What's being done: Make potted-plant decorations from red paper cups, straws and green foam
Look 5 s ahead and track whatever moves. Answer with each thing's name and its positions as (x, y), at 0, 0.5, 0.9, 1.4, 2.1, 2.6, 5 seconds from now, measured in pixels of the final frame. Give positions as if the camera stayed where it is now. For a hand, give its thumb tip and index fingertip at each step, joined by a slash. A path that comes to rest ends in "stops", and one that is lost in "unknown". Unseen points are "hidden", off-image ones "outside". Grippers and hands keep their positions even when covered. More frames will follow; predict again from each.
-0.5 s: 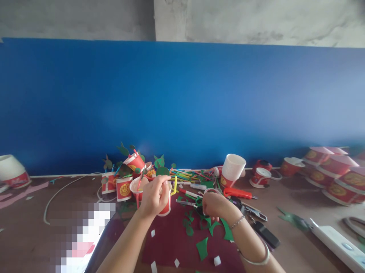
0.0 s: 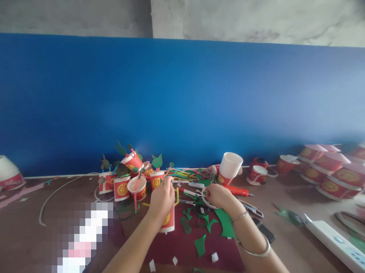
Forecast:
red paper cup with yellow straws: (168, 218) (167, 216) (170, 220) (172, 221) (172, 221) (172, 217) (157, 192)
small white glue tube: (196, 185) (196, 185) (193, 177) (187, 180) (187, 178) (185, 182) (191, 192)
round green foam leaf: hidden hidden hidden (160, 187) (160, 186) hidden (142, 162)
left hand: (170, 185)/(174, 180) (167, 183)/(171, 179) (177, 186)/(182, 181) (183, 191)/(190, 179) (184, 191)/(191, 180) (181, 187)/(184, 189) (155, 171)/(156, 164)
right hand: (210, 194)/(208, 197) (211, 202)/(207, 200) (194, 182)/(195, 186) (189, 184)/(188, 188) (190, 183)/(191, 191) (188, 187)/(184, 195) unknown

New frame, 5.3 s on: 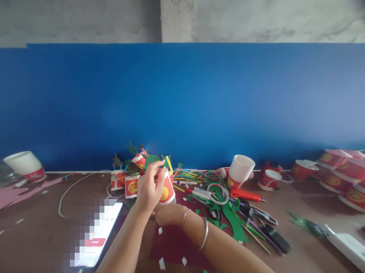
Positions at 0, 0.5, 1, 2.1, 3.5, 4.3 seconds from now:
red paper cup with yellow straws: (167, 190) (177, 211) (182, 209) stops
round green foam leaf: (152, 161) (167, 178) hidden hidden hidden (181, 190)
left hand: (163, 171)/(163, 163) (180, 181)/(182, 175) (187, 182)/(187, 183) (192, 187)/(188, 187) (192, 186)/(189, 192) (188, 185)/(191, 186)
right hand: (159, 217)/(154, 219) (199, 192)/(193, 192) (193, 182)/(193, 187) (192, 184)/(189, 186) (194, 188)/(193, 192) (194, 186)/(193, 190)

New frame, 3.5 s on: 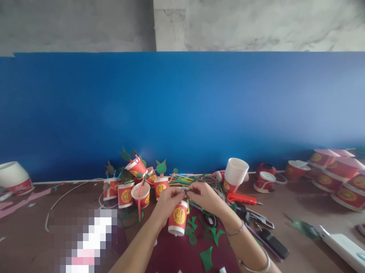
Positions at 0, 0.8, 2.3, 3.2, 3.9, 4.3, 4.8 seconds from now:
small white glue tube: hidden hidden hidden hidden hidden (195, 197) (187, 191)
left hand: (187, 192)/(185, 198) (183, 191)/(186, 192) (176, 191)/(179, 193) (164, 198)/(169, 196) (187, 199)/(190, 201) (180, 190)/(180, 194) (174, 186)/(175, 188)
right hand: (190, 193)/(189, 198) (189, 191)/(189, 196) (193, 193)/(190, 199) (196, 194)/(189, 197) (194, 199)/(187, 190) (202, 196)/(198, 197) (186, 190)/(190, 197)

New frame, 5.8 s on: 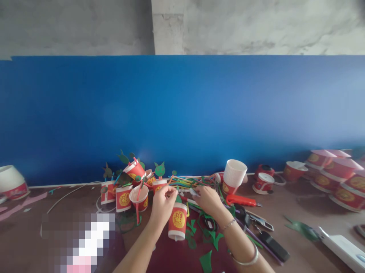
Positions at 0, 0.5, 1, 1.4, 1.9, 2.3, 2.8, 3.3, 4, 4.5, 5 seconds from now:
red paper cup with yellow straws: (177, 221) (178, 222) (180, 225) (184, 225) (184, 225) (185, 224) (185, 224) (186, 225) (179, 219) (168, 222) (165, 225)
round green foam leaf: (179, 199) (181, 198) (184, 198) (185, 193) (186, 192) (186, 193) (186, 192) (187, 193) (179, 191) (172, 195) (166, 199)
left hand: (177, 191)/(177, 194) (176, 194)/(178, 196) (178, 195)/(183, 195) (179, 200)/(184, 199) (178, 201)/(182, 198) (179, 201)/(183, 199) (179, 201)/(184, 200) (181, 203)/(186, 202) (174, 191)/(176, 188) (165, 193)/(167, 190) (191, 237)/(201, 232)
right hand: (195, 195)/(196, 197) (183, 194)/(180, 194) (192, 190)/(191, 190) (192, 185)/(191, 185) (190, 184)/(191, 185) (190, 185)/(191, 184) (190, 185)/(190, 183) (189, 189)/(189, 180) (194, 186)/(190, 184) (191, 235)/(186, 229) (188, 232)/(183, 230)

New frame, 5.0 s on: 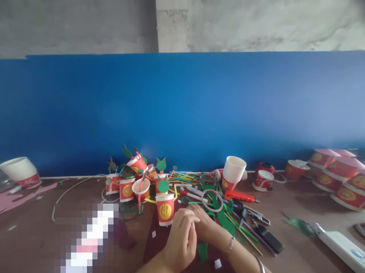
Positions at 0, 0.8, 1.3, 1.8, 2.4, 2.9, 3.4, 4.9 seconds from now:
thin white tape roll: (212, 200) (212, 200) (212, 200) (212, 200) (200, 191) (203, 192) (195, 194) (202, 195)
small green foam leaf: hidden hidden hidden hidden (191, 216) (191, 218) hidden (176, 212)
left hand: (188, 226)/(198, 222) (180, 223)/(186, 205) (183, 221)/(186, 205) (185, 211)/(189, 204) (187, 212)/(190, 204) (186, 215)/(187, 198) (185, 214)/(190, 200) (181, 207)/(185, 205)
right hand: (186, 224)/(182, 221) (185, 231)/(186, 222) (186, 227)/(186, 223) (189, 221)/(187, 220) (198, 199)/(198, 202) (196, 199)/(194, 195) (192, 205)/(188, 208) (198, 199)/(193, 196)

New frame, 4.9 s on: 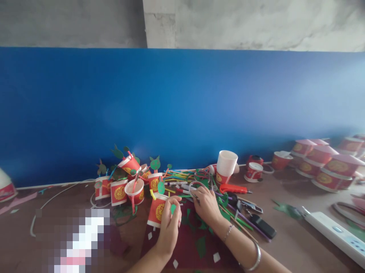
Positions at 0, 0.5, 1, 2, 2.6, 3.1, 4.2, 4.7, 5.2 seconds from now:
small green foam leaf: (173, 209) (173, 210) (174, 211) hidden hidden hidden hidden (185, 214) (185, 212)
left hand: (178, 204)/(181, 202) (177, 206)/(183, 205) (167, 204)/(170, 190) (171, 207)/(174, 194) (172, 207)/(174, 194) (173, 208)/(174, 194) (173, 207)/(174, 193) (183, 206)/(182, 217) (183, 207)/(182, 213)
right hand: (195, 194)/(189, 192) (188, 201)/(188, 205) (188, 208)/(187, 212) (185, 213)/(183, 214) (184, 213)/(182, 215) (184, 213)/(182, 215) (180, 210)/(180, 211) (184, 202)/(185, 213) (187, 200)/(186, 204)

